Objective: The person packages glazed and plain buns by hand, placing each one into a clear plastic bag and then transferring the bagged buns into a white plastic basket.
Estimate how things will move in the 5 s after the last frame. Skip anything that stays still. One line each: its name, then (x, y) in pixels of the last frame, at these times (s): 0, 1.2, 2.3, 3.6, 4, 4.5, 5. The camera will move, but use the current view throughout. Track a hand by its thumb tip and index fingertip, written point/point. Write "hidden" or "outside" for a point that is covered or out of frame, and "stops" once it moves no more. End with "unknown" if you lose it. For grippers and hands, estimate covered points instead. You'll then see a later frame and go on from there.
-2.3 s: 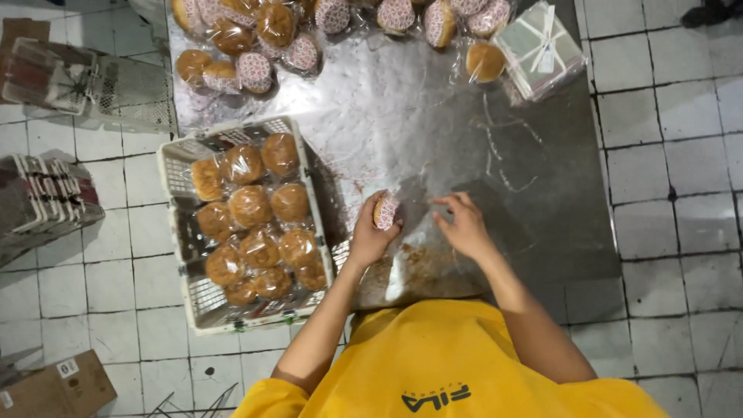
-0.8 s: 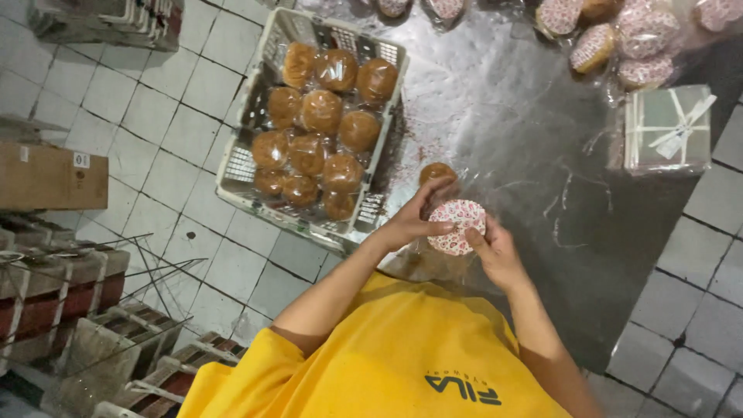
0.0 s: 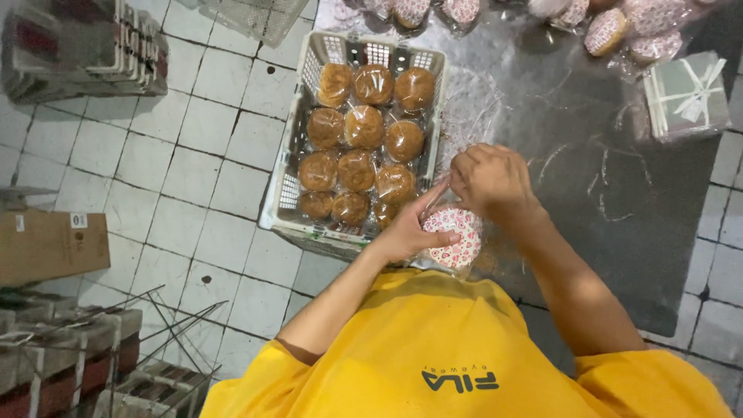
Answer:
bagged bun in floral paper cup: (452, 237) (584, 222) (570, 204) (397, 206) (348, 208) stops
bagged bun in floral paper cup: (476, 161) (476, 161) (476, 161) (476, 161) (476, 161) (474, 148) (494, 200)
left hand: (458, 241)/(448, 174) (605, 212)/(595, 183) (551, 196)/(545, 200) (327, 219)/(324, 183) (320, 221)/(319, 183) (423, 196)/(420, 169) (505, 202)/(494, 179)
right hand: (460, 168)/(466, 170) (672, 237)/(689, 220) (604, 210)/(609, 211) (396, 198)/(381, 179) (340, 229)/(340, 189) (472, 163)/(480, 129) (512, 204)/(519, 183)

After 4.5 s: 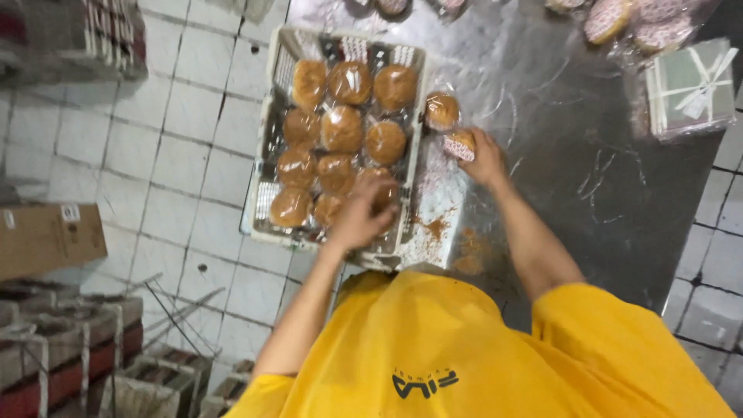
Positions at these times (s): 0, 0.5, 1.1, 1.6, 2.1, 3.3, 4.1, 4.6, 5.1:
bagged bun in floral paper cup: (460, 144) (474, 208) (525, 261) (581, 281) (546, 228) (378, 237) (373, 219) stops
bagged bun in floral paper cup: (441, 111) (441, 111) (441, 111) (441, 111) (441, 111) (441, 111) (441, 111) (441, 111) (489, 133)
left hand: (396, 211)/(394, 182) (482, 216)/(472, 188) (544, 267)/(560, 213) (618, 300)/(636, 225) (572, 221)/(562, 181) (335, 193)/(331, 195) (316, 219)/(329, 197) (338, 232)/(335, 195) (480, 200)/(468, 185)
right hand: (456, 162)/(465, 126) (488, 218)/(498, 194) (618, 224)/(622, 225) (629, 218)/(633, 219) (636, 253)/(649, 228) (406, 192)/(420, 193) (334, 237)/(349, 207) (351, 205)/(372, 190) (485, 158)/(496, 119)

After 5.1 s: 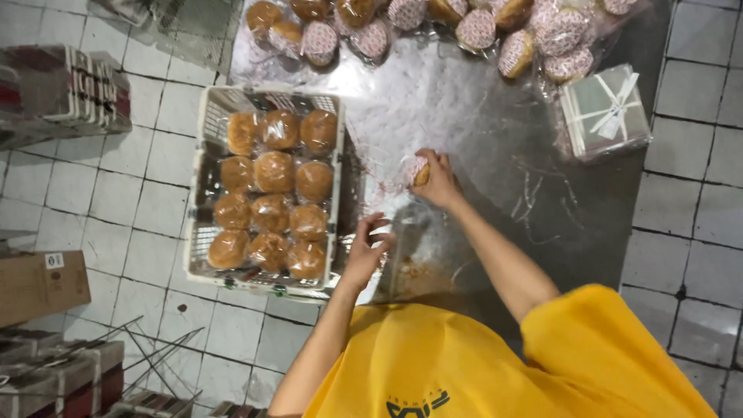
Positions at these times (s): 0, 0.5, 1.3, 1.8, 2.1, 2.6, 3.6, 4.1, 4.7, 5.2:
bagged bun in floral paper cup: (417, 172) (454, 241) (404, 263) (407, 270) (414, 269) (440, 268) (390, 272) (382, 273) (379, 277) (416, 295)
left hand: (391, 239)/(385, 224) (455, 253)/(443, 214) (405, 270)/(403, 238) (407, 277)/(408, 245) (418, 286)/(415, 231) (450, 278)/(439, 231) (390, 282)/(388, 238) (382, 281)/(384, 237) (372, 289)/(378, 245) (420, 306)/(422, 257)
right hand: (410, 196)/(415, 160) (506, 254)/(515, 217) (398, 291)/(416, 262) (403, 288)/(417, 267) (430, 260)/(435, 249) (453, 258)/(458, 250) (401, 266)/(407, 259) (389, 267)/(399, 259) (395, 264)/(401, 261) (416, 272)/(417, 263)

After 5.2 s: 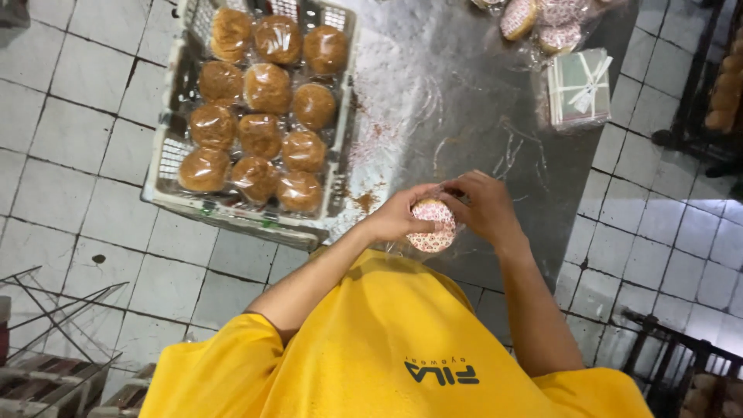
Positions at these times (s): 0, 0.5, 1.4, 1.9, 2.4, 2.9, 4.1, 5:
bagged bun in floral paper cup: (431, 224) (536, 239) (492, 235) (485, 194) (473, 213) (425, 191) (398, 89) (396, 120)
bagged bun in floral paper cup: (519, 16) (519, 16) (519, 16) (519, 16) (519, 16) (519, 16) (516, 20) (469, 179)
left hand: (439, 231)/(441, 187) (528, 240)/(521, 185) (477, 228)/(473, 194) (473, 205)/(449, 149) (463, 164)/(460, 163) (401, 190)/(396, 190) (420, 131)/(416, 106) (481, 179)/(468, 155)
right hand: (441, 198)/(443, 189) (524, 201)/(528, 197) (532, 202)/(537, 181) (456, 205)/(471, 169) (493, 182)/(498, 190) (438, 202)/(440, 197) (499, 39)/(520, 7) (477, 186)/(479, 162)

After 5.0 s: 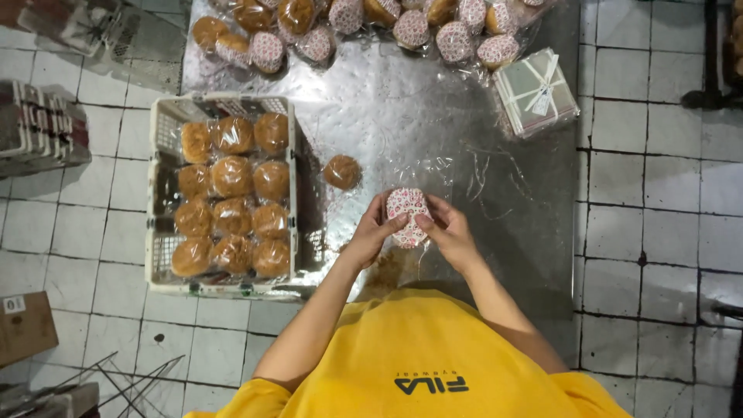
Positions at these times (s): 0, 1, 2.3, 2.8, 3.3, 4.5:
bagged bun in floral paper cup: (407, 216) (412, 237) (401, 240) (427, 226) (435, 235) (392, 131)
bagged bun in floral paper cup: (454, 42) (454, 42) (454, 42) (454, 42) (454, 42) (449, 19)
left hand: (410, 216)/(402, 193) (413, 249)/(408, 210) (396, 239)/(386, 190) (414, 210)/(401, 185) (404, 191)/(405, 196) (408, 158)/(399, 121)
right hand: (413, 221)/(420, 195) (422, 247)/(431, 215) (474, 220)/(482, 200) (421, 234)/(428, 206) (460, 195)/(467, 195) (435, 53)/(455, 18)

